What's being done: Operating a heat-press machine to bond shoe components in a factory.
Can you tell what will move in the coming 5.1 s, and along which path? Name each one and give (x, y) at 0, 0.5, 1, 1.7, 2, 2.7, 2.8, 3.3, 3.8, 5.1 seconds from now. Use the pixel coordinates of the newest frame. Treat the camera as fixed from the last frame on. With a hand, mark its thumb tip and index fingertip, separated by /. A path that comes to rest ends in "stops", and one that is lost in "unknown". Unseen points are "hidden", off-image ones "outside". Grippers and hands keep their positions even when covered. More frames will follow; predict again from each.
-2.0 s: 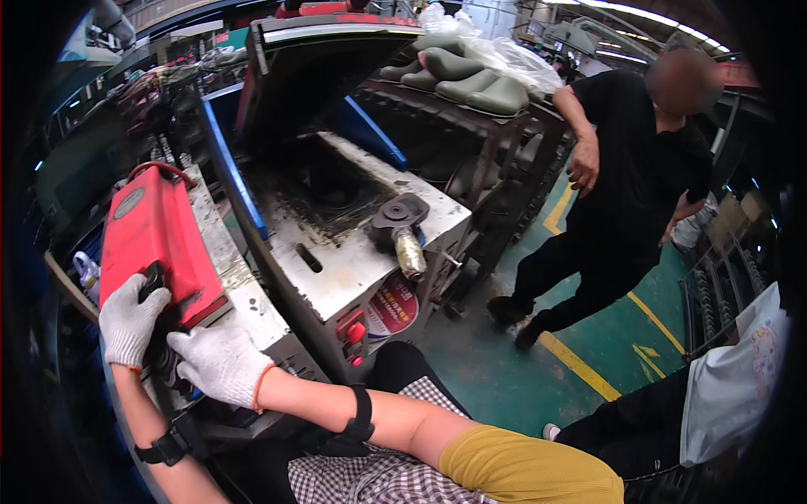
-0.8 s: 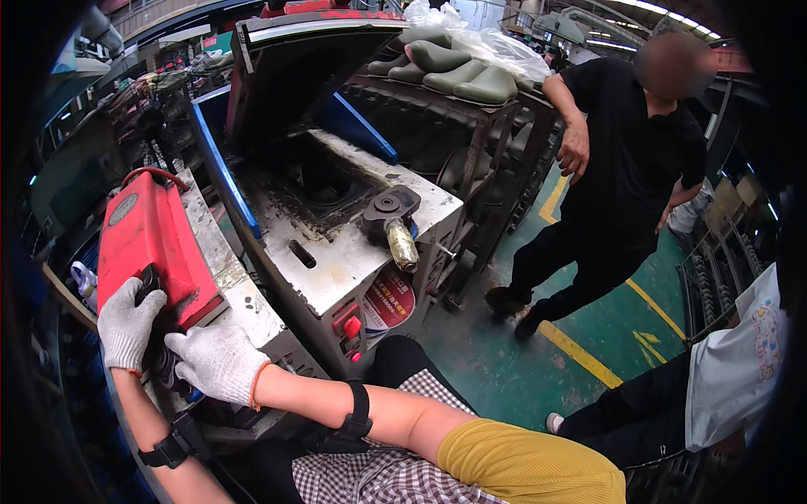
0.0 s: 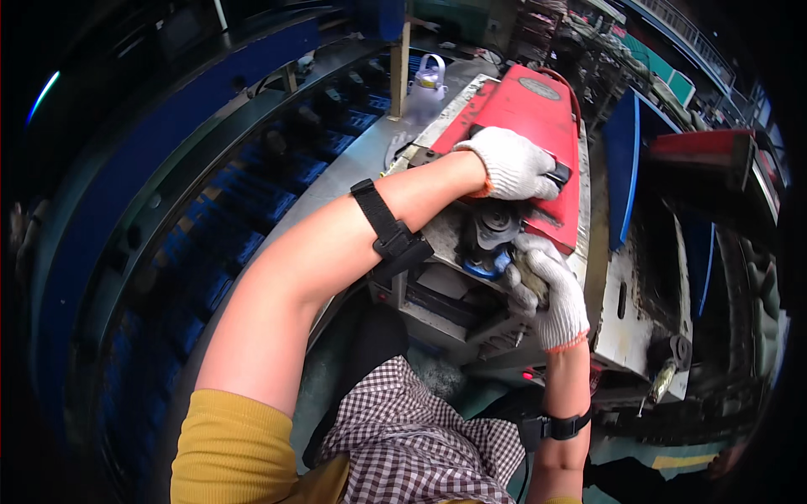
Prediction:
red press lid with black handle: (712, 170) (712, 170) (712, 170) (712, 170) (712, 170) (712, 170) (712, 170) (719, 177) (708, 225) (669, 241)
cam lock lever with taped handle: (670, 362) (670, 362) (670, 362) (670, 362) (670, 362) (670, 362) (670, 362) (670, 362) (655, 379) (673, 361)
black shoe on a last: hidden hidden hidden (169, 304) (227, 279) (678, 261) (672, 248) (663, 247) hidden hidden
left hand: (552, 192)/(532, 181) (497, 172)/(518, 146) (153, 264)/(145, 290) (152, 296)/(160, 292) (187, 300)/(221, 247) (720, 164)/(703, 92) (742, 152)/(727, 97) (746, 136)/(740, 140) (722, 214)/(722, 186) (647, 292)/(657, 256)
right hand: (535, 252)/(519, 240) (516, 248)/(499, 236) (582, 267)/(557, 249) (573, 250)/(551, 234) (550, 267)/(569, 237) (698, 258)/(688, 252) (685, 240)/(689, 233) (658, 250)/(671, 236) (666, 337)/(679, 308) (694, 405)/(702, 393)

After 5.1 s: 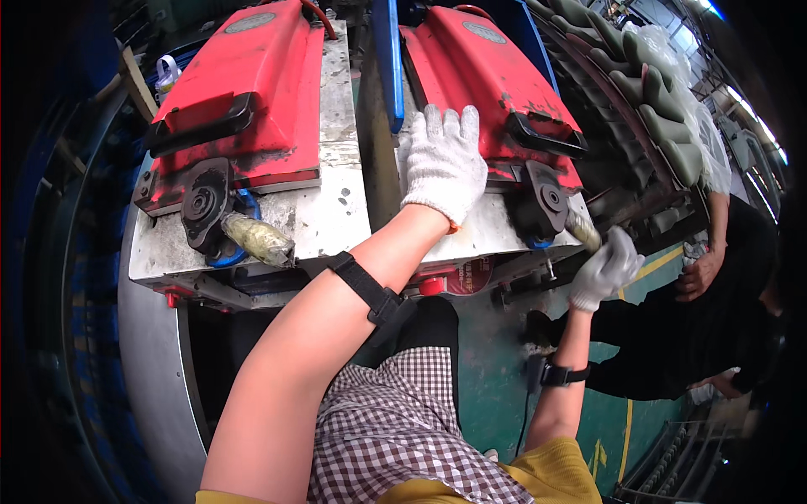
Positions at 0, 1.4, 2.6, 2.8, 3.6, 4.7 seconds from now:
left hand: (469, 154)/(462, 110) (228, 116)/(226, 116) (239, 130)/(215, 132) (235, 135)/(212, 132) stops
right hand: (612, 244)/(615, 228) (151, 447)/(118, 427) (225, 221)/(244, 215) stops

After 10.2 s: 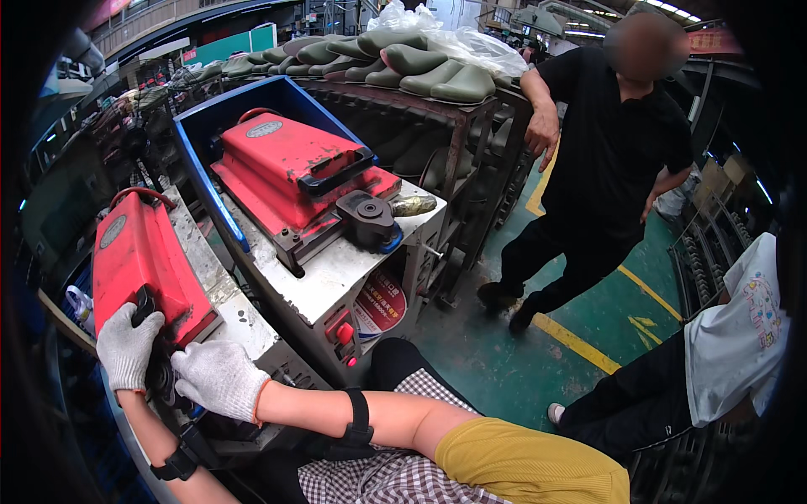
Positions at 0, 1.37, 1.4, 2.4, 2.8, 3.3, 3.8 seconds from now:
cam lock lever with taped handle: (161, 377) (161, 377) (161, 377) (161, 377) (161, 377) (161, 377) (178, 388)
left hand: (155, 318)/(139, 326) (154, 318)/(139, 325) (154, 318)/(139, 325) (154, 317)/(139, 325) (154, 318)/(138, 327) (156, 317)/(140, 325) (150, 327)/(149, 307)
right hand: (184, 383)/(190, 367) (184, 381)/(191, 369) (184, 381)/(191, 369) (184, 382)/(191, 369) (184, 383)/(191, 369) (183, 377)/(191, 367) (200, 460)/(176, 398)

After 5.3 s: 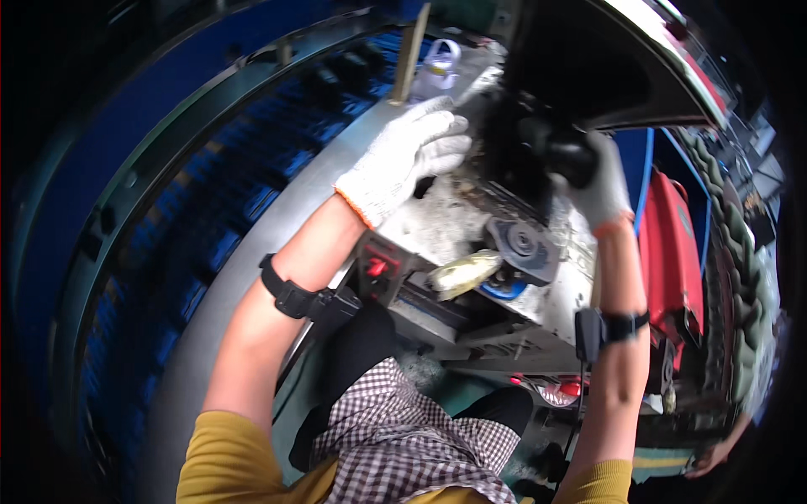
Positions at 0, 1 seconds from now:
left hand: (447, 121)/(452, 107) (234, 152)/(222, 136)
right hand: (578, 129)/(559, 131) (530, 285)/(553, 263)

